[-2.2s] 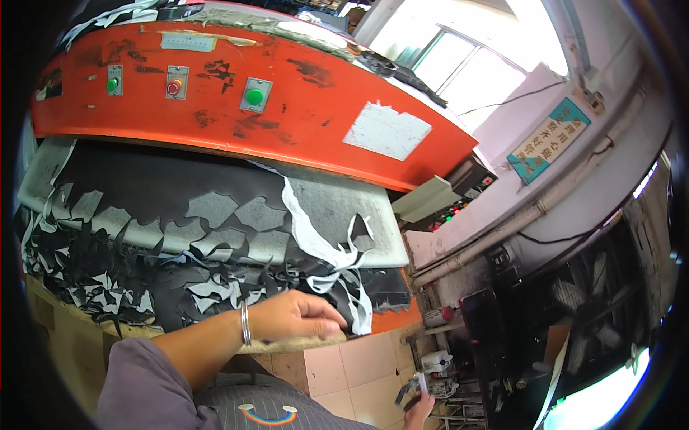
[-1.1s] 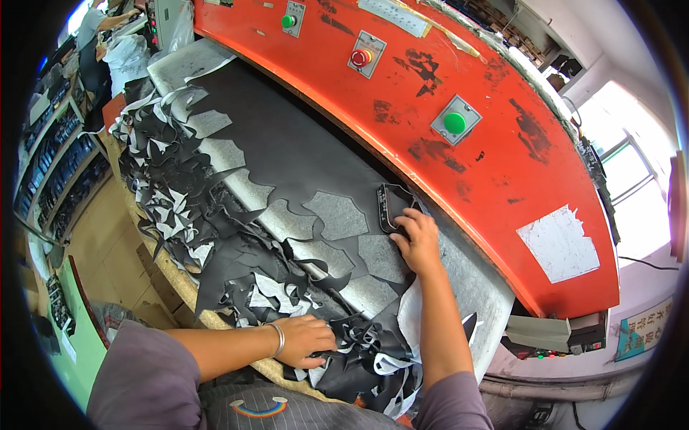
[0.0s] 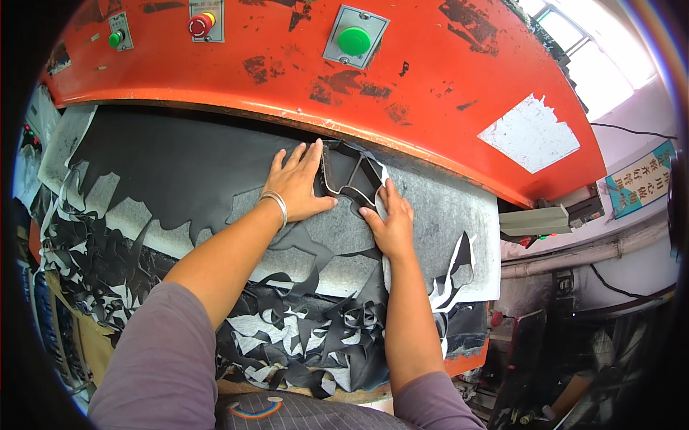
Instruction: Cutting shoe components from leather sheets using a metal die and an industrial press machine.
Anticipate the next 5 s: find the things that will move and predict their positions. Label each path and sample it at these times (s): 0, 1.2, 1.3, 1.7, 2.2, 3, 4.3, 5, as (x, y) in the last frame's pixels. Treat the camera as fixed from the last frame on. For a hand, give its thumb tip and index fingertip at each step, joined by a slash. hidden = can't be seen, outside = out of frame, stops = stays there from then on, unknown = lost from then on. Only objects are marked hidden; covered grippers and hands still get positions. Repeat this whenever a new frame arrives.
metal cutting die: (351, 174) (353, 180) (354, 181) (356, 179) (358, 179) (351, 209) hidden (343, 192)
left hand: (332, 201)/(316, 139) (318, 198)/(324, 153) (317, 199)/(324, 153) (313, 193)/(319, 145) (315, 196)/(319, 147) (238, 193)/(244, 168) (265, 400)/(275, 376) (301, 385)/(312, 366)

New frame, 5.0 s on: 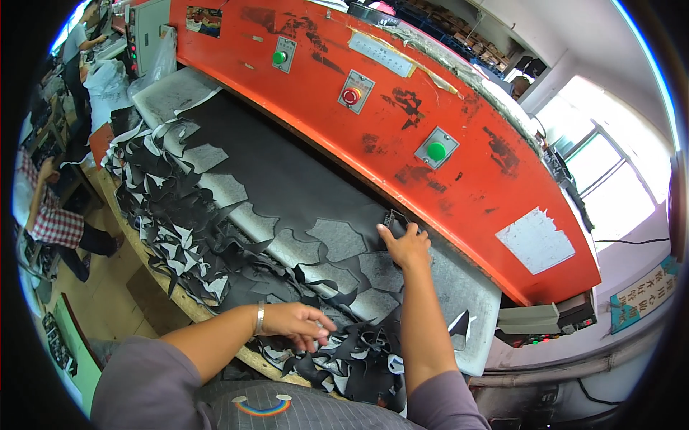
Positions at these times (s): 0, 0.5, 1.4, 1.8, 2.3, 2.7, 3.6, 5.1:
metal cutting die: (396, 224) (408, 294) (429, 352) (423, 301) (271, 188) (276, 179) (292, 192) (281, 185)
cut black leather piece: hidden hidden (320, 303) (275, 311) stops
left hand: (322, 337)/(328, 335) (370, 301)/(364, 277) (334, 309)/(344, 292) (240, 220)/(238, 219) (237, 199)/(250, 177) (238, 195)/(250, 172) (243, 196)/(254, 170) (254, 196)/(255, 168)
right hand: (381, 231)/(412, 226) (407, 299)/(406, 287) (441, 360)/(417, 346) (436, 304)/(420, 290) (272, 209)/(265, 191) (287, 191)/(287, 170) (303, 191)/(305, 197) (285, 215)/(321, 189)

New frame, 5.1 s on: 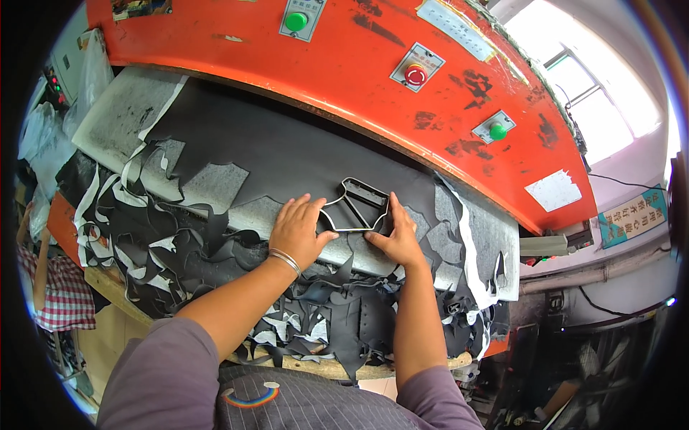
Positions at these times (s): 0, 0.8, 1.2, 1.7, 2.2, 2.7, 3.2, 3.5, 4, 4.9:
metal cutting die: (355, 207) (361, 210) (358, 213) (360, 207) (362, 207) (363, 207) (371, 209) (382, 213) (376, 225) (373, 204)
left hand: (335, 236)/(321, 200) (320, 242)/(306, 193) (326, 241)/(318, 199) (326, 235)/(328, 206) (328, 236)/(331, 209) (342, 231)/(339, 191) (349, 237)/(344, 195) (342, 277)/(331, 244) (327, 293)/(316, 268) (347, 238)/(345, 220)
right hand: (369, 238)/(394, 196) (369, 204)/(375, 185) (377, 213)/(383, 210) (381, 231)/(399, 202) (384, 214)/(394, 192) (387, 210)/(392, 194) (394, 214)/(400, 196) (414, 209)/(415, 190) (374, 211)/(371, 205) (394, 232)/(404, 177)

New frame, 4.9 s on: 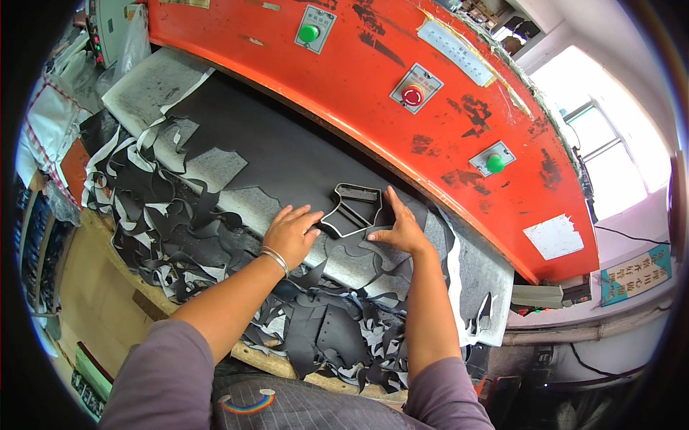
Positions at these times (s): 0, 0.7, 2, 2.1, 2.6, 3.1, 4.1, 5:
left hand: (317, 233)/(318, 215) (319, 231)/(319, 219) (320, 228)/(323, 218) (320, 228)/(323, 217) (313, 229)/(315, 215) (311, 222)/(313, 216) (309, 222)/(317, 214) (302, 237)/(310, 225)
right hand: (367, 239)/(389, 188) (367, 234)/(378, 182) (369, 239)/(384, 191) (369, 239)/(383, 190) (365, 240)/(390, 197) (375, 231)/(396, 184) (368, 228)/(387, 185) (370, 245)/(395, 212)

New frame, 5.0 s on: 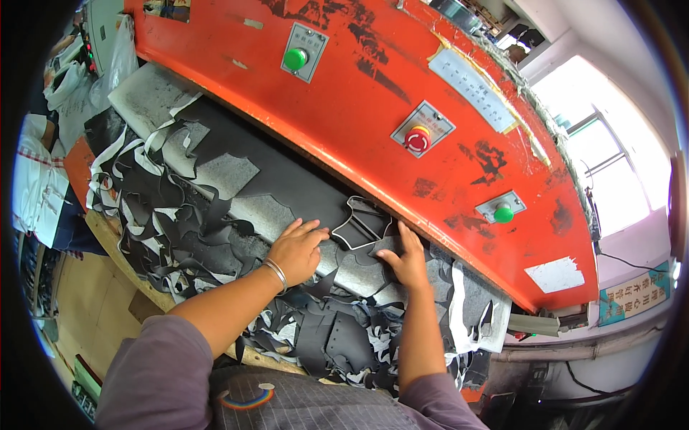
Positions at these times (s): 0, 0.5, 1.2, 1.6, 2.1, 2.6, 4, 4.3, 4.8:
metal cutting die: (363, 224) (363, 224) (363, 224) (363, 224) (348, 226) (384, 313) (413, 224) (407, 216) (407, 213)
cut black leather piece: hidden hidden hidden hidden (339, 249) (331, 291) (338, 331) stops
left hand: (318, 246)/(326, 234) (311, 33)/(294, 52) (250, 312)/(241, 306) (246, 310)/(236, 305) (306, 232)/(310, 230) (328, 273)/(346, 248) (315, 346)/(326, 334) (316, 341)/(326, 331) (323, 335)/(334, 325)
right hand: (382, 254)/(406, 223) (558, 191)/(580, 190) (265, 352)/(278, 332) (281, 325)/(298, 308) (340, 230)/(343, 238) (389, 321)/(378, 300) (412, 249)/(433, 224) (409, 246)/(429, 225) (414, 242)/(425, 222)

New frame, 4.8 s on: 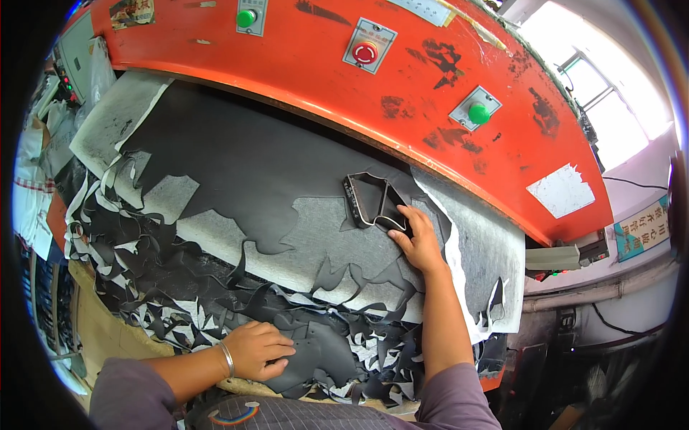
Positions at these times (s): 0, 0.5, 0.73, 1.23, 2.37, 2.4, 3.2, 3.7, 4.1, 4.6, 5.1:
left hand: (285, 362)/(296, 350) (347, 228)/(344, 197) (342, 229)/(342, 196) (345, 233)/(342, 199) (344, 231)/(344, 194) (343, 231)/(343, 194) (342, 233)/(342, 199) (337, 235)/(326, 195) (172, 106)/(185, 106) (239, 331)/(233, 331) (271, 393)/(269, 394)
right hand: (391, 235)/(402, 208) (394, 234)/(411, 199) (392, 233)/(407, 200) (395, 237)/(412, 204) (393, 231)/(407, 198) (393, 231)/(407, 198) (391, 235)/(406, 201) (390, 242)/(410, 206) (484, 203)/(500, 198) (332, 378)/(343, 362) (282, 427)/(298, 403)

